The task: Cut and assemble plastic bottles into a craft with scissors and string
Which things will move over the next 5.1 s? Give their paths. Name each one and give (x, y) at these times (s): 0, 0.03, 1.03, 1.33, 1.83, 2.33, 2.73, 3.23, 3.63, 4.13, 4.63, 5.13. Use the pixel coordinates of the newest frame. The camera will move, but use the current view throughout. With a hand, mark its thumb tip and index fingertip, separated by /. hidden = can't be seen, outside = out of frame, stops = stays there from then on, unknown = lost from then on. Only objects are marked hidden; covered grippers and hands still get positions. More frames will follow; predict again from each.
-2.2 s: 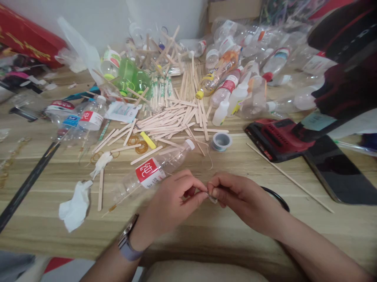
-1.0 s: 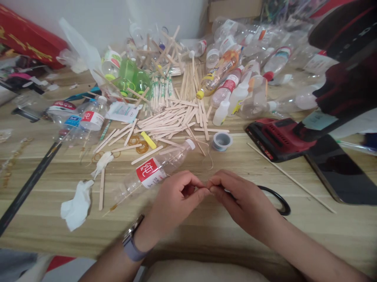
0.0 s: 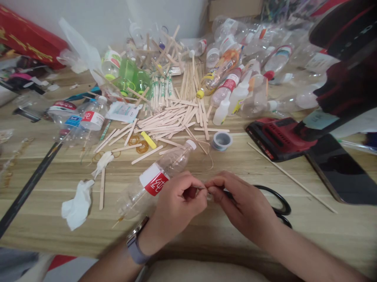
small white plastic ring: (210, 197) (209, 197) hidden hidden (182, 165) (201, 189) (202, 188) (204, 186) (207, 187) (203, 186) hidden hidden
thin string: hidden hidden hidden hidden (204, 175) (210, 186) (208, 188) hidden hidden hidden (175, 179) (175, 179)
left hand: (201, 193)/(204, 199) (201, 192)/(204, 199) (203, 191)/(208, 193) (202, 191)/(206, 195) (185, 174)/(187, 177) (199, 183)/(202, 187) (201, 184)/(205, 188) (202, 185)/(205, 188) (203, 183)/(203, 190) (200, 181)/(202, 190) (205, 189)/(209, 192) (208, 194)/(214, 195)
right hand: (213, 187)/(207, 193) (213, 187)/(208, 194) (208, 189)/(207, 192) (214, 188)/(209, 192) (231, 183)/(234, 189) (218, 185)/(209, 174) (218, 188)/(209, 189) (218, 190)/(210, 193) (218, 197)/(214, 207) (217, 197)/(212, 206) (209, 188)/(209, 191) (209, 192)/(209, 193)

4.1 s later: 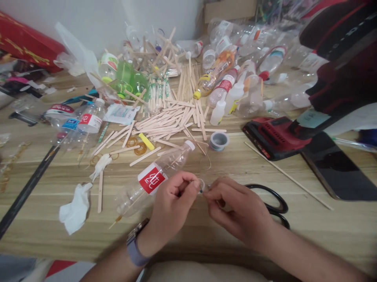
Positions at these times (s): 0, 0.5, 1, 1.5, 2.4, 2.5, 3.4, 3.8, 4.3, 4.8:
clear bottle with red label and skewer: (154, 179) (154, 179) (154, 179) (154, 179) (154, 179) (154, 179) (154, 179) (154, 179) (154, 179) (165, 179)
thin string: hidden (172, 180) (173, 180) (173, 180) hidden hidden hidden hidden hidden (194, 188)
left hand: (198, 181)/(199, 190) (203, 189)/(206, 192) (205, 194)/(212, 195) (202, 190)/(207, 197) (206, 195)/(199, 214) (206, 197)/(199, 215) (207, 198)/(201, 217) (209, 196)/(201, 212) (210, 202)/(209, 202) (178, 187)/(172, 163)
right hand: (214, 197)/(210, 206) (207, 188)/(206, 191) (207, 192)/(207, 193) (210, 193)/(208, 197) (204, 192)/(204, 199) (204, 193)/(205, 199) (207, 195)/(204, 199) (211, 192)/(203, 194) (214, 185)/(208, 188) (213, 178)/(211, 183)

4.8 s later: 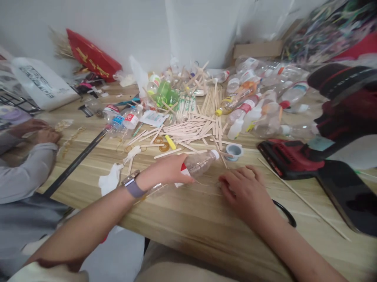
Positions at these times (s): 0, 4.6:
clear bottle with red label and skewer: (184, 171) (173, 158)
thin string: (206, 185) (224, 170)
left hand: (192, 180)/(189, 162) (173, 147)/(178, 140)
right hand: (224, 179)/(222, 184) (234, 173)/(229, 164)

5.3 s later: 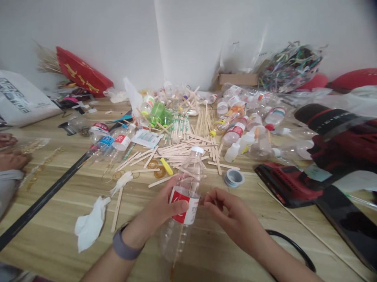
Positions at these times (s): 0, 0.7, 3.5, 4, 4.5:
clear bottle with red label and skewer: (184, 204) (177, 203) (170, 210) (138, 204) (152, 186)
small white plastic ring: (237, 206) (222, 209) hidden hidden (244, 191)
thin string: (201, 204) (206, 209) hidden hidden (220, 197)
left hand: (190, 203)/(188, 177) (186, 200)/(184, 174) (162, 189)/(182, 179) (120, 180)/(152, 172) (139, 172)/(156, 164)
right hand: (207, 201)/(206, 208) (227, 220)/(231, 229) unknown

